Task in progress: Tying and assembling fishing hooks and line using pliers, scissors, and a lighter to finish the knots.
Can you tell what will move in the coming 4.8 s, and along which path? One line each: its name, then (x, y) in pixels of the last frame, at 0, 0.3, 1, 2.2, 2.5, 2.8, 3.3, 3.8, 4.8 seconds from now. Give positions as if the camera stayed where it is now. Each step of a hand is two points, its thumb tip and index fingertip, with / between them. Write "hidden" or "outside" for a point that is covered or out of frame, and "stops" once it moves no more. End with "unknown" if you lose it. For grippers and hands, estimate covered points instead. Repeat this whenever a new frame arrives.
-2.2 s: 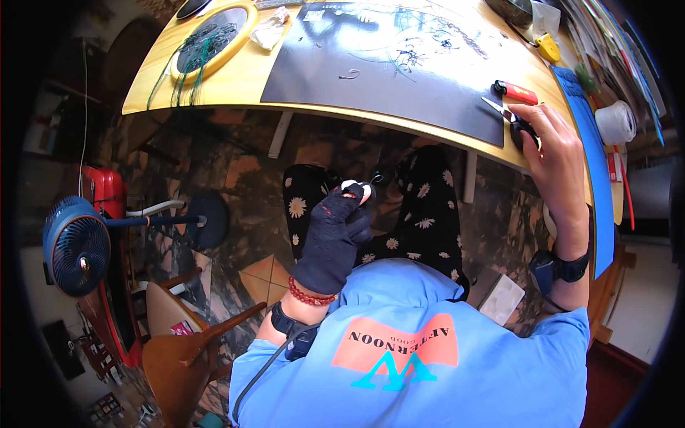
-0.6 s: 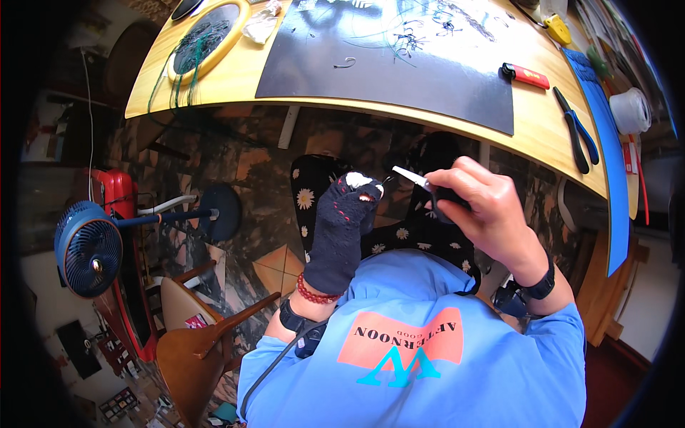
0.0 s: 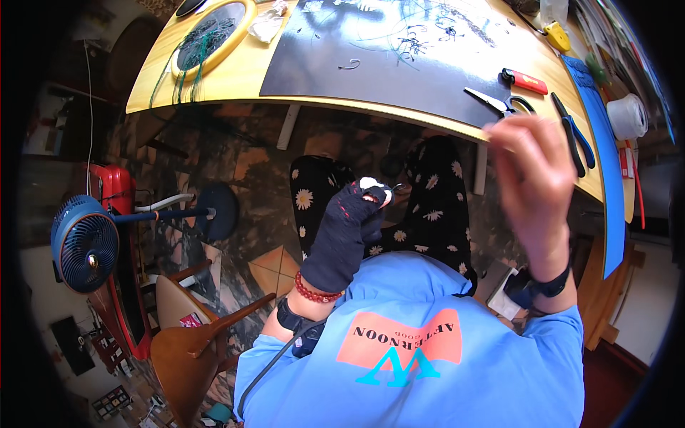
red lighter: (526, 81) (526, 81) (526, 81) (526, 81) (526, 81) (526, 81) (523, 82) (519, 120) (415, 189)
metal fishing hook: (396, 188) (405, 195) (404, 191) (406, 197) (408, 203) (407, 194) (402, 198) (393, 193) (399, 194)
left hand: (375, 194)/(380, 196) (390, 202)/(389, 202) (392, 193)/(394, 191) (394, 196)/(397, 192) (398, 200)/(399, 197) (398, 203)/(402, 200) (388, 194)/(389, 195) (373, 189)/(375, 196) (380, 189)/(383, 192)
right hand: (499, 144)/(499, 128) (420, 199)/(428, 193) (411, 193)/(413, 197) (412, 191)/(420, 193) (412, 199)/(415, 201) (412, 197)/(419, 198) (531, 92)/(530, 80) (525, 126)/(509, 119) (416, 170)/(414, 197)

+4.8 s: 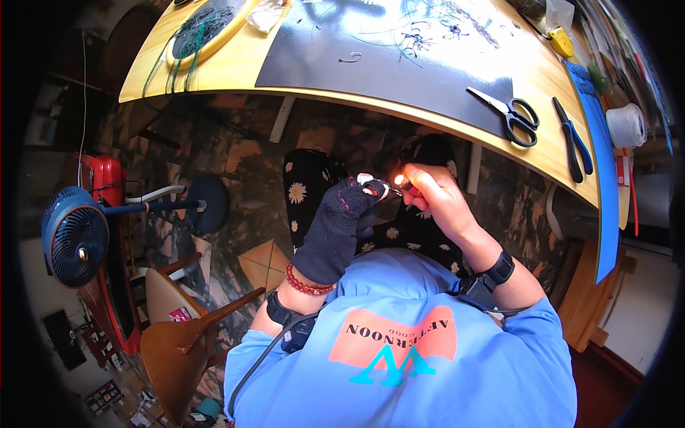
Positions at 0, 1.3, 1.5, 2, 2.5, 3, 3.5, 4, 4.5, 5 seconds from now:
black-handled scissors: (510, 114) (510, 114) (510, 114) (510, 114) (510, 114) (510, 114) (510, 114) (510, 114) (503, 113) (458, 161)
red lighter: (410, 187) (530, 83) stops
metal fishing hook: (394, 192) (388, 171) (390, 167) hidden hidden hidden hidden hidden hidden hidden
green fishing line: hidden hidden hidden (342, 84) hidden hidden hidden (386, 112) (385, 144) (389, 153)
left hand: (374, 186)/(378, 190) (368, 174)/(374, 178) (375, 177)/(382, 176) (277, 143)/(313, 122) (277, 101)/(297, 91) (363, 109)/(367, 93) (373, 124)/(377, 104) (382, 161)/(386, 132) (373, 200)/(383, 178) (380, 201)/(389, 191)
right hand: (412, 168)/(409, 195) (417, 172)/(430, 153) (405, 172)/(413, 166) (486, 2)/outside outside outside outside (538, 65)/(539, 56) (529, 137)/(519, 116) (453, 181)/(458, 161)

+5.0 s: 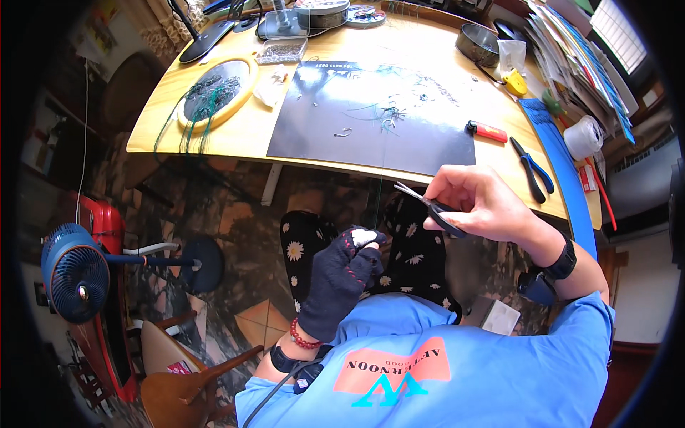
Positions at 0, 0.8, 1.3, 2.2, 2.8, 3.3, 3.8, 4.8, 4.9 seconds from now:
black-handled scissors: (433, 208) (423, 196) (474, 157) stops
metal fishing hook: (344, 133) (344, 133) (344, 133) (344, 133) (344, 133) (344, 133) (344, 133) (360, 135) (362, 140)
green fishing line: (378, 209) (374, 224) (320, 183) (386, 221) (386, 219) (371, 225) (397, 213) (402, 224) (403, 223)
left hand: (373, 249)/(380, 240) (366, 244)/(374, 241) (305, 226)/(323, 231) (324, 235)/(322, 230) (308, 225)/(307, 223) (364, 227)/(360, 220) (331, 174)/(325, 167) (354, 144)/(349, 138) (355, 148)/(350, 141)
right hand: (431, 224)/(434, 208) (435, 210)/(428, 197) (435, 218)/(426, 202) (452, 210)/(446, 218) (470, 218)/(464, 222) (378, 234)/(376, 212) (412, 217)/(414, 217) (412, 230)/(413, 228) (413, 228)/(415, 225)

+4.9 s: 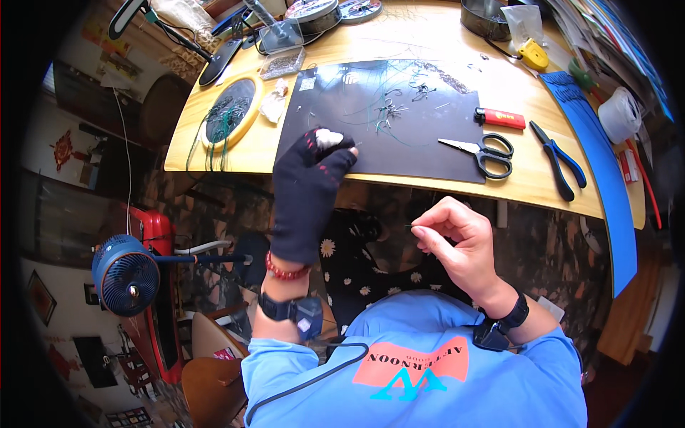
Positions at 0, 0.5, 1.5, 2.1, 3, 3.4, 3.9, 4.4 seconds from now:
metal fishing hook: (356, 144) (381, 226) (388, 234) (394, 240) (393, 239) (408, 227) (401, 226) (400, 213)
green fishing line: (408, 226) (391, 224) (394, 226) (391, 236) (389, 233) (356, 227) (341, 229) (361, 266)
left hand: (354, 153)/(349, 146) (374, 229)/(368, 210) (378, 232)/(378, 221) (393, 247)/(382, 219) (376, 231)/(377, 225) (301, 224)/(299, 233) (264, 232)/(266, 243) (303, 242)/(308, 239)
right hand: (418, 231)/(420, 228) (398, 234)/(409, 219) (401, 234)/(410, 220) (402, 236)/(402, 234) (403, 238)/(406, 235) (416, 216)/(415, 218) (410, 214)/(411, 217) (406, 209)/(404, 215)

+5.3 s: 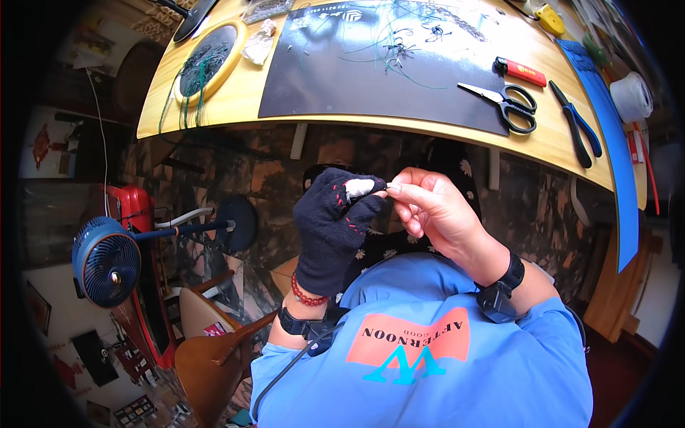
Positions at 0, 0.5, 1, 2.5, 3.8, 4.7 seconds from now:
left hand: (379, 197)/(376, 185) (383, 194)/(378, 189) (349, 179)/(355, 182) (378, 200)/(370, 194) (367, 197)/(359, 189) (386, 197)/(381, 185)
right hand: (393, 182)/(395, 196) (392, 184)/(389, 198) (422, 165)/(412, 157) (388, 192)/(389, 194) (391, 187)/(392, 192) (398, 197)/(403, 199)

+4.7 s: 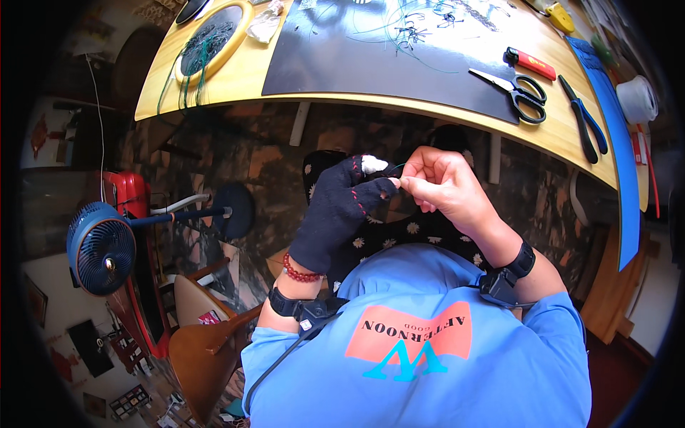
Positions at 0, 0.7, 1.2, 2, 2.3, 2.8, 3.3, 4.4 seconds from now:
metal fishing hook: hidden (393, 183) (393, 192) (392, 207) (391, 202) (398, 177) (392, 183) hidden
green fishing line: (398, 166) (388, 180) hidden hidden hidden (385, 177) (389, 185) hidden
left hand: (390, 182)/(385, 170) (359, 161)/(371, 167) (386, 183)/(380, 144) (386, 172)/(389, 172) (381, 168)/(386, 172) (359, 173)/(354, 160) (383, 191)/(382, 182) (392, 188)/(382, 176)
right hand: (403, 181)/(408, 184) (401, 181)/(406, 183) (404, 194)/(409, 196) (400, 203)/(408, 204) (400, 196)/(406, 199) (406, 175)/(408, 182) (402, 179)/(403, 183) (400, 185)/(406, 186)

